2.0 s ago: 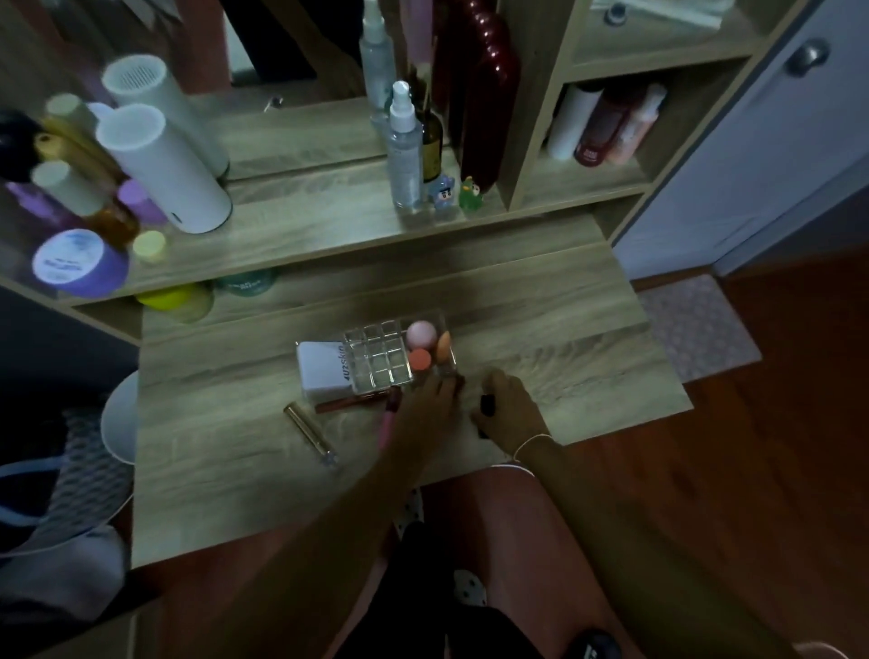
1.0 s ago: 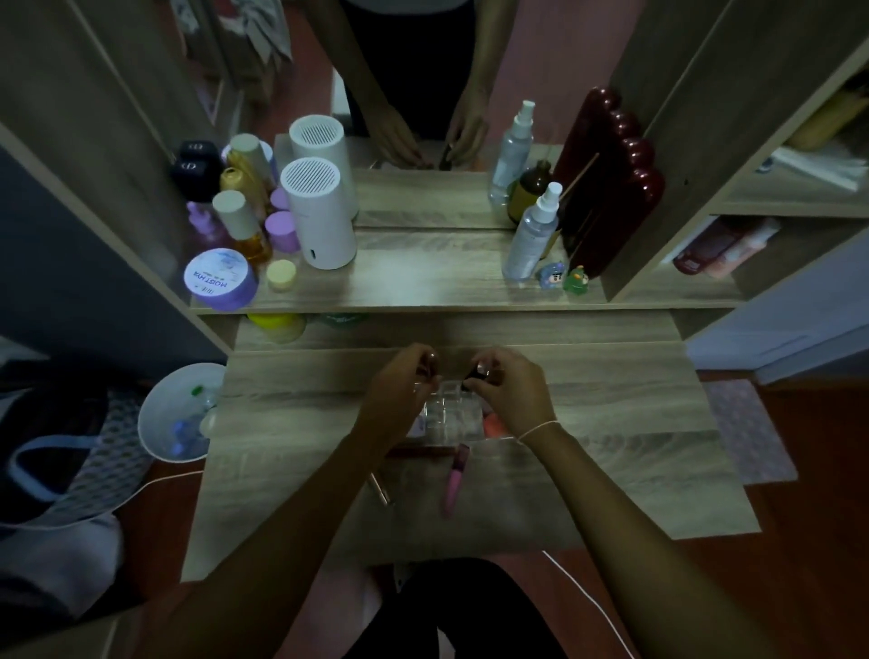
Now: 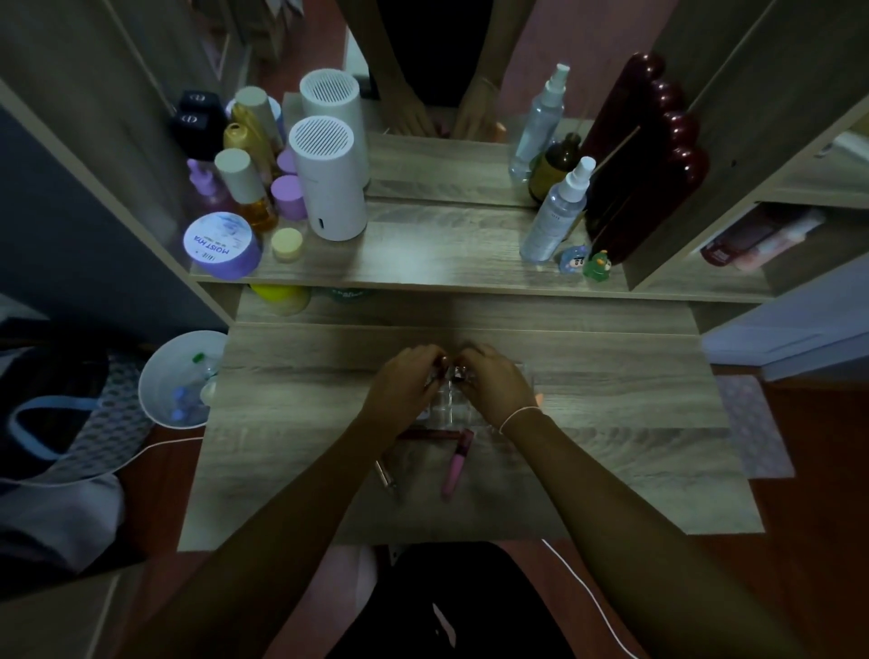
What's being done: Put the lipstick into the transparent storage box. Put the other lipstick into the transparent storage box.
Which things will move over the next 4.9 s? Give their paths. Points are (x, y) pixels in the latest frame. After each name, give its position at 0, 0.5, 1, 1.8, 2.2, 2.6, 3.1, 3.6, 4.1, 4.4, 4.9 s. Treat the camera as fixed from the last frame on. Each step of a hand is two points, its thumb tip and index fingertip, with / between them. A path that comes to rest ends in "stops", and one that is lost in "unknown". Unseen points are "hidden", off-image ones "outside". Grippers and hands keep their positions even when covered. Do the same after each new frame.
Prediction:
pink lip gloss with dark cap: (456, 463) (456, 463) (456, 463) (472, 450) (481, 463) (482, 464) (489, 402) (493, 352) (490, 360) (483, 369) (484, 371)
slim dark red lipstick: (429, 435) (429, 435) (429, 435) (437, 437) (439, 450) (438, 429) (437, 383) (442, 400) (456, 423) (432, 396) (430, 397)
left hand: (440, 377)/(443, 360) (443, 382)/(437, 346) (425, 423)/(424, 397) (418, 463)/(421, 446) (418, 466)/(429, 443) (458, 435)/(471, 414) (434, 393)/(442, 355) (441, 404)/(453, 392) (443, 423)/(458, 397) (450, 395)/(455, 386) (443, 397)/(447, 386)
right hand: (462, 382)/(457, 363) (468, 382)/(463, 350) (468, 380)/(463, 352) (460, 461)/(481, 438) (472, 473)/(477, 441) (476, 472)/(477, 452) (480, 401)/(483, 367) (486, 360)/(488, 336) (489, 374)/(486, 360) (483, 378)/(482, 368) (490, 380)/(483, 367)

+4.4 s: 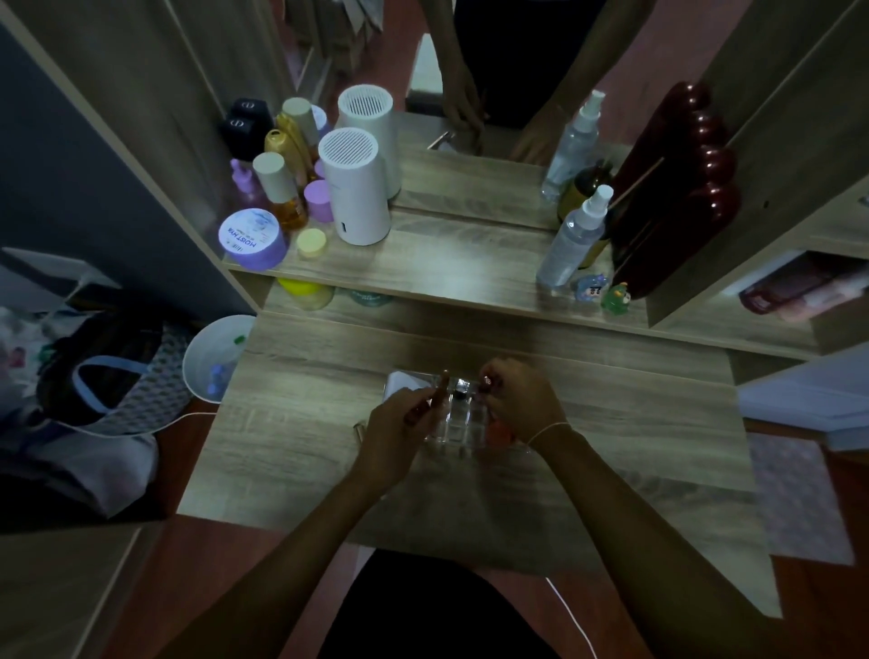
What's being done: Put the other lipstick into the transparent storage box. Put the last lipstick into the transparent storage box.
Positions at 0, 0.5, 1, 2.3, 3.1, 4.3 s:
gold lipstick tube: (360, 433) (360, 433) (360, 433) (360, 433) (342, 463) (460, 413)
left hand: (442, 408)/(449, 400) (439, 410)/(444, 399) (442, 413)/(444, 408) (311, 416)/(304, 386) (324, 455)/(312, 416) (376, 414)/(372, 370)
right hand: (483, 396)/(483, 387) (490, 400)/(485, 385) (486, 397)/(484, 384) (399, 411)/(394, 400) (347, 467)/(368, 459) (464, 419)/(465, 403)

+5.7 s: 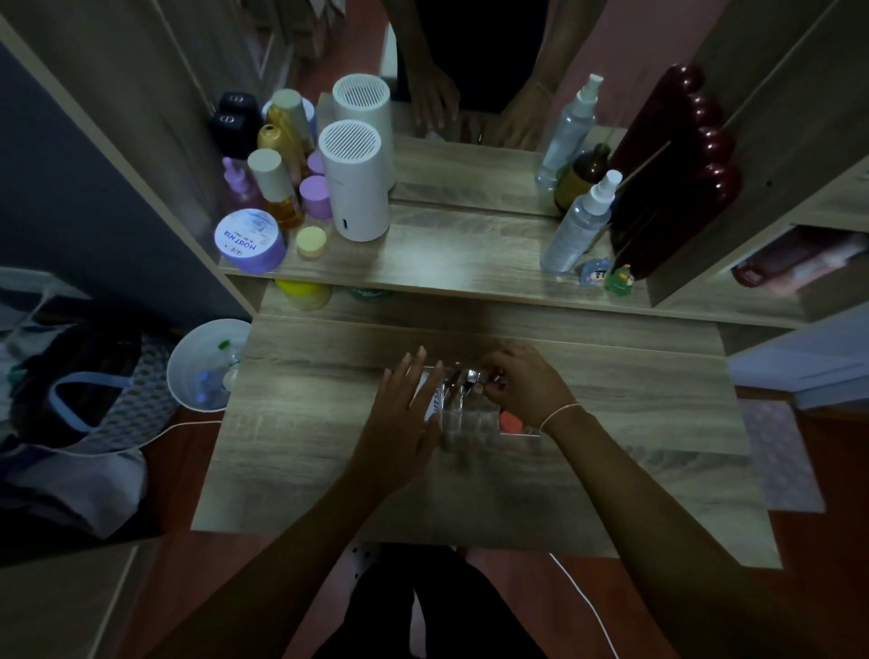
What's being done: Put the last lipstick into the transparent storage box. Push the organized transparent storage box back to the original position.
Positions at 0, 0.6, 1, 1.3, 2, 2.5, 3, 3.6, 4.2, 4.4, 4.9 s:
transparent storage box: (471, 408) (471, 408) (471, 408) (471, 408) (471, 408) (471, 408) (471, 408) (466, 404) (494, 397) (520, 392) (588, 384)
left hand: (437, 411)/(438, 364) (451, 423)/(451, 369) (466, 433)/(474, 392) (471, 427)/(479, 381) (475, 433)/(479, 386) (436, 409)/(428, 360) (428, 403)/(419, 350) (405, 434)/(389, 398) (425, 420)/(418, 386) (452, 413)/(444, 379) (522, 403)/(513, 374)
right hand: (488, 391)/(485, 373) (483, 385)/(479, 368) (495, 387)/(484, 348) (506, 388)/(497, 354) (503, 381)/(503, 370) (521, 382)/(525, 350) (520, 394)/(530, 365) (541, 435)/(539, 427) (571, 424)/(565, 420) (597, 421)/(592, 414) (668, 414)/(657, 407)

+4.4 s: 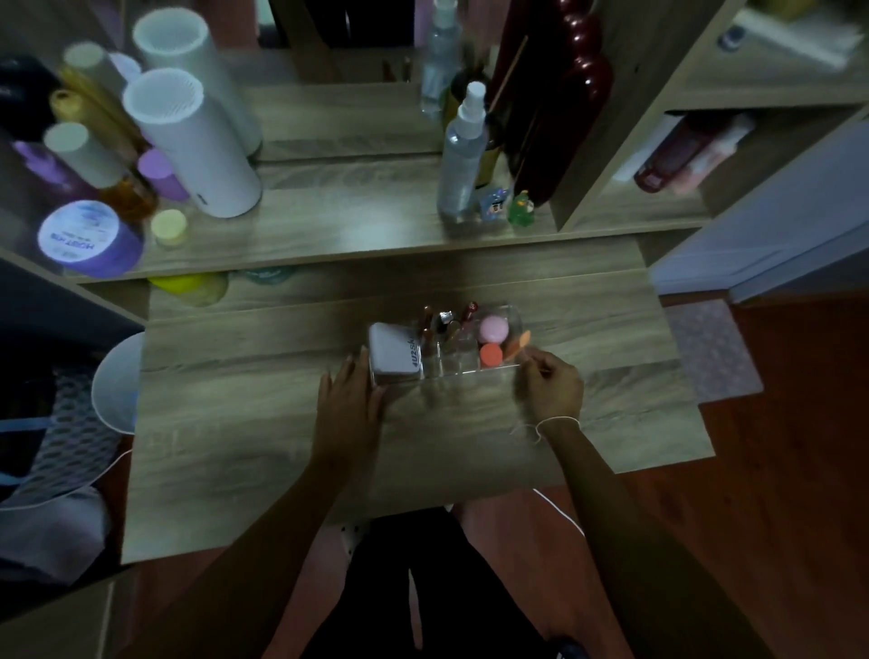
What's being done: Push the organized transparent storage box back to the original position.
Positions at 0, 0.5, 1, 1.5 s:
transparent storage box: (445, 347) (512, 324) (543, 305) (544, 306)
left hand: (379, 383)/(364, 350) (450, 357)/(436, 329) (489, 336)/(479, 310) (494, 358)/(473, 317)
right hand: (526, 359)/(522, 353) (594, 337)/(583, 333) (620, 313)/(611, 317) (605, 334)/(613, 313)

